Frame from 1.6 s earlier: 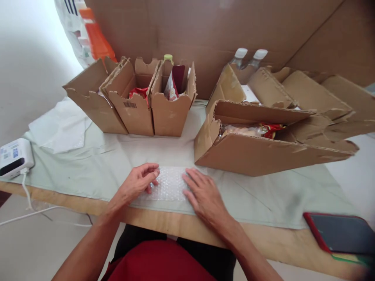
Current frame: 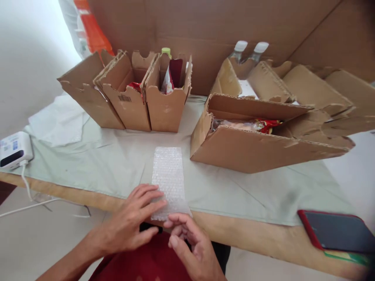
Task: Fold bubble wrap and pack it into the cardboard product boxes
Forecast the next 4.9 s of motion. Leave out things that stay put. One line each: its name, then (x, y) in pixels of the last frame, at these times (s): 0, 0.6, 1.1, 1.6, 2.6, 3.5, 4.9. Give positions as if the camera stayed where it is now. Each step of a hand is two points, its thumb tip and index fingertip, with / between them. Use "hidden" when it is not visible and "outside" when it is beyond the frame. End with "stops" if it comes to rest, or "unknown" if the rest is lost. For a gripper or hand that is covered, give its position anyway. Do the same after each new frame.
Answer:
bubble wrap sheet: (169, 182) (164, 168) (166, 167) (168, 168) (174, 195) (285, 152) (288, 162)
cardboard box with clear cracker packet: (258, 138) (258, 138) (258, 138) (258, 138) (258, 138) (262, 143) (254, 146)
left hand: (151, 218)/(166, 205) (153, 179)/(157, 166) (154, 191)/(162, 186) (158, 173)/(162, 166) (170, 195)/(171, 190) (224, 151)/(243, 152) (182, 160)/(177, 130)
right hand: (171, 235)/(166, 219) (177, 195)/(167, 185) (176, 188)/(171, 187) (176, 187)/(171, 181) (184, 202)/(183, 183) (301, 143)/(298, 150) (287, 179)/(283, 175)

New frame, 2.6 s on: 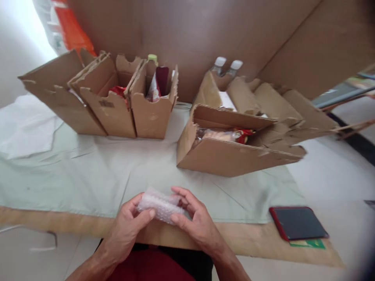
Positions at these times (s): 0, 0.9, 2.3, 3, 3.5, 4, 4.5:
bubble wrap sheet: (161, 206) (258, 158) (263, 173) hidden hidden hidden hidden
cardboard box with clear cracker packet: (231, 146) (242, 150) (236, 155) (217, 168) (214, 158) (215, 150) (214, 146)
left hand: (157, 208)/(158, 201) (209, 161)/(225, 162) (169, 174)/(163, 141) (168, 164)/(165, 142) (184, 171)/(178, 148) (187, 172)/(180, 144) (186, 172)/(180, 144)
right hand: (171, 213)/(170, 192) (270, 150)/(268, 157) (262, 186)/(258, 181) (237, 220)/(240, 210) (227, 192)/(229, 182) (215, 186)/(218, 184) (211, 184)/(216, 185)

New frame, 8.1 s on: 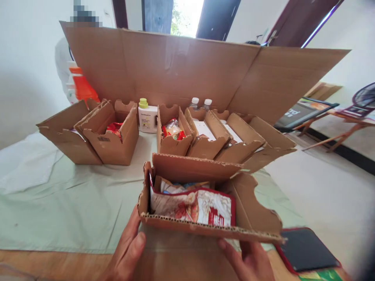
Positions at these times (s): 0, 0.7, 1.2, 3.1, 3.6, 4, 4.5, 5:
bubble wrap sheet: hidden hidden hidden hidden (36, 160) (9, 177) (108, 227) (135, 234)
cardboard box with white and maroon pouch: (202, 203) (197, 169) (193, 166) (200, 162) stops
left hand: (144, 225)/(151, 191) (161, 195)/(157, 180) (158, 194)/(153, 177) (40, 166)/(44, 156) (28, 148)/(18, 146) (33, 189)/(37, 191) (98, 250)/(105, 238) (110, 197)/(118, 187)
right hand: (219, 236)/(221, 225) (205, 194)/(206, 189) (221, 153)/(211, 144) unknown

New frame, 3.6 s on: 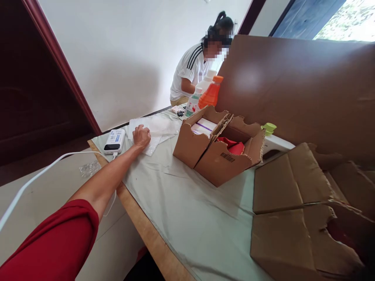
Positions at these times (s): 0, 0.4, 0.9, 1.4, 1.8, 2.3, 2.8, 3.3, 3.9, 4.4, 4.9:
bubble wrap sheet: (151, 140) (161, 161) (218, 280) outside outside outside outside outside (207, 278) (213, 246) (224, 245)
left hand: (153, 131)/(149, 126) (168, 179)/(169, 182) outside (203, 223)/(210, 216) (191, 221)/(205, 213) (219, 237)/(230, 228) (216, 262)/(227, 259) (221, 247)/(234, 247) (178, 254)/(178, 232) (194, 272)/(188, 239) (188, 274)/(197, 240)

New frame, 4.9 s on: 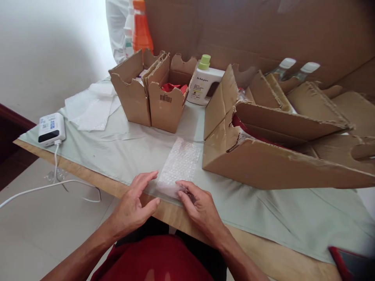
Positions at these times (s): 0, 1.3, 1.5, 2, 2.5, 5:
bubble wrap sheet: (179, 166) (185, 170) (185, 168) (186, 176) (176, 185) (263, 136)
left hand: (155, 195)/(159, 172) (167, 177)/(171, 171) (168, 175)/(171, 168) (173, 175)/(178, 170) (176, 187)/(173, 168) unknown
right hand: (181, 190)/(174, 184) (190, 194)/(184, 186) (188, 190)/(180, 185) (191, 189)/(188, 178) (186, 187)/(181, 184) (290, 140)/(285, 148)

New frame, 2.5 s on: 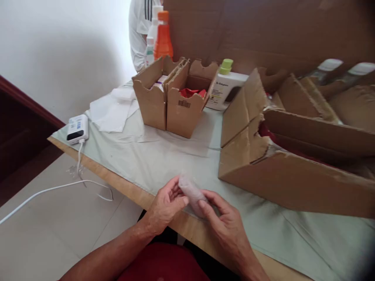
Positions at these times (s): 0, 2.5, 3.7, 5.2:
bubble wrap sheet: (192, 195) (293, 153) (248, 132) (204, 139)
cardboard box with white and maroon pouch: (299, 165) (299, 165) (281, 150) (223, 138)
right hand: (202, 199)/(196, 194) (338, 158)/(330, 167) (314, 211)/(306, 191) unknown

